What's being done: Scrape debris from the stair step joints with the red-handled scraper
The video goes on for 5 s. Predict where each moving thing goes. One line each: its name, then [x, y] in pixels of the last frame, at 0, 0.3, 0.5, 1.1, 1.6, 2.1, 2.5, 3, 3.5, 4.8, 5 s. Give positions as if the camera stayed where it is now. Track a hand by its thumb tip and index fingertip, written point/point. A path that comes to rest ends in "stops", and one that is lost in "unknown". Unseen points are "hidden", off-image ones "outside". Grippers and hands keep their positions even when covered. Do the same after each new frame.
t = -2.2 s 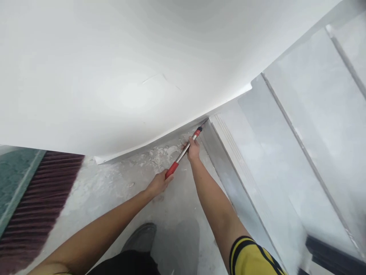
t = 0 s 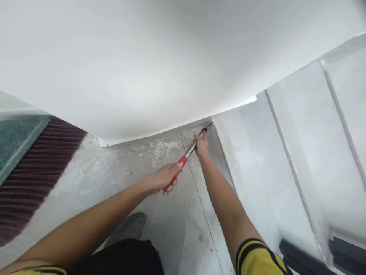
red-handled scraper: [188, 154] [187, 156] [187, 158] [186, 156] [187, 154] [185, 153] [189, 164] [190, 163] [194, 187] [188, 166] [185, 156]
left hand: [184, 164]/[183, 174] [183, 164]/[182, 174] [183, 162]/[182, 172] [182, 160]/[181, 171] [182, 161]/[181, 171] [180, 161]/[179, 170] [183, 173]/[182, 182] [184, 173]/[183, 183] [189, 199]/[187, 207] [183, 173]/[180, 182] [181, 168]/[179, 176]

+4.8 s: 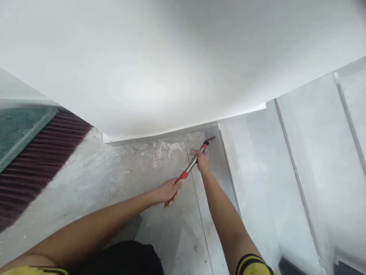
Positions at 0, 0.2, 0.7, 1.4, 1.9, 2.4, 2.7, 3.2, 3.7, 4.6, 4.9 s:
red-handled scraper: [191, 166] [189, 155] [191, 166] [190, 157] [191, 162] [191, 166] [191, 181] [193, 174] [196, 173] [194, 169] [193, 165]
left hand: [186, 172]/[182, 181] [184, 167]/[180, 175] [186, 173]/[182, 181] [185, 169]/[181, 177] [187, 169]/[182, 178] [186, 178]/[183, 186] [186, 189]/[182, 197] [188, 187]/[184, 195] [192, 188]/[190, 194] [190, 184]/[188, 190] [189, 179]/[187, 186]
right hand: [197, 146]/[199, 147] [196, 142]/[198, 144] [197, 145]/[199, 147] [197, 143]/[200, 144] [198, 142]/[201, 143] [199, 151]/[201, 152] [200, 160]/[202, 161] [201, 157]/[203, 158] [202, 155]/[205, 156] [199, 153]/[201, 153] [197, 151]/[199, 152]

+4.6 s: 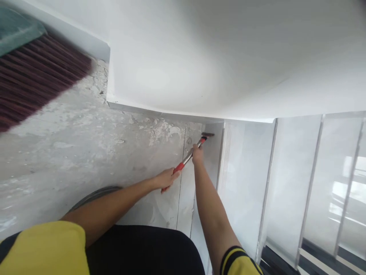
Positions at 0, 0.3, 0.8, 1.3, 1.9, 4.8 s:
left hand: [182, 172]/[177, 177] [181, 168]/[177, 173] [184, 166]/[180, 170] [184, 165]/[180, 170] [183, 163]/[178, 168] [180, 167]/[177, 171]

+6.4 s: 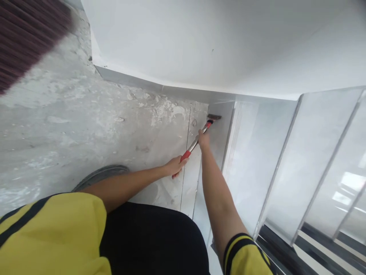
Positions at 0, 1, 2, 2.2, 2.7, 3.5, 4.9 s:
red-handled scraper: [192, 147] [177, 182] [188, 177] [192, 160] [187, 180] [193, 174] [191, 199]
left hand: [189, 159]/[186, 163] [170, 192]/[162, 197] [185, 189]/[180, 193] [190, 174]/[186, 178] [184, 194]/[177, 197] [190, 188]/[184, 194] [183, 226]/[177, 223]
right hand: [200, 131]/[201, 132] [190, 168]/[189, 171] [198, 157]/[200, 158] [199, 142]/[201, 143] [198, 161]/[199, 162] [202, 153]/[203, 154] [197, 179]/[197, 179]

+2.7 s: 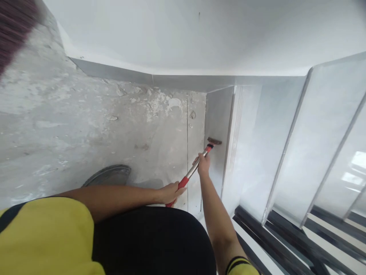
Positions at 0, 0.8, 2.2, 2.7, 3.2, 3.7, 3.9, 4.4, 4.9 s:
red-handled scraper: [190, 173] [196, 166] [197, 191] [193, 203] [197, 200] [196, 190] [194, 198] [192, 189] [194, 191]
left hand: [188, 187]/[182, 190] [194, 181]/[188, 187] [191, 216]/[184, 214] [165, 185]/[156, 185] [170, 187]/[162, 187] [170, 187]/[163, 189] [169, 186]/[162, 187] [167, 181]/[162, 183] [169, 181]/[164, 183]
right hand: [200, 153]/[202, 154] [204, 144]/[205, 146] [201, 171]/[201, 171] [201, 183]/[199, 183] [204, 182]/[201, 182] [203, 174]/[201, 175] [203, 180]/[200, 181] [203, 171]/[203, 168] [204, 172]/[205, 171]

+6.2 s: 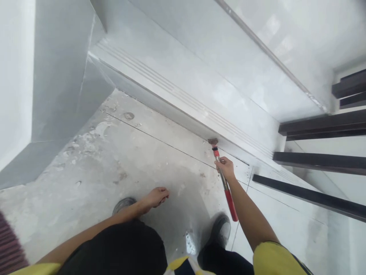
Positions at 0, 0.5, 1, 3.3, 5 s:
red-handled scraper: [224, 180] [210, 174] [193, 157] [196, 175] [207, 172]
right hand: [215, 162]/[218, 163] [204, 156]/[206, 157] [187, 143]/[189, 144] [204, 158]/[204, 159] [208, 152]/[207, 153]

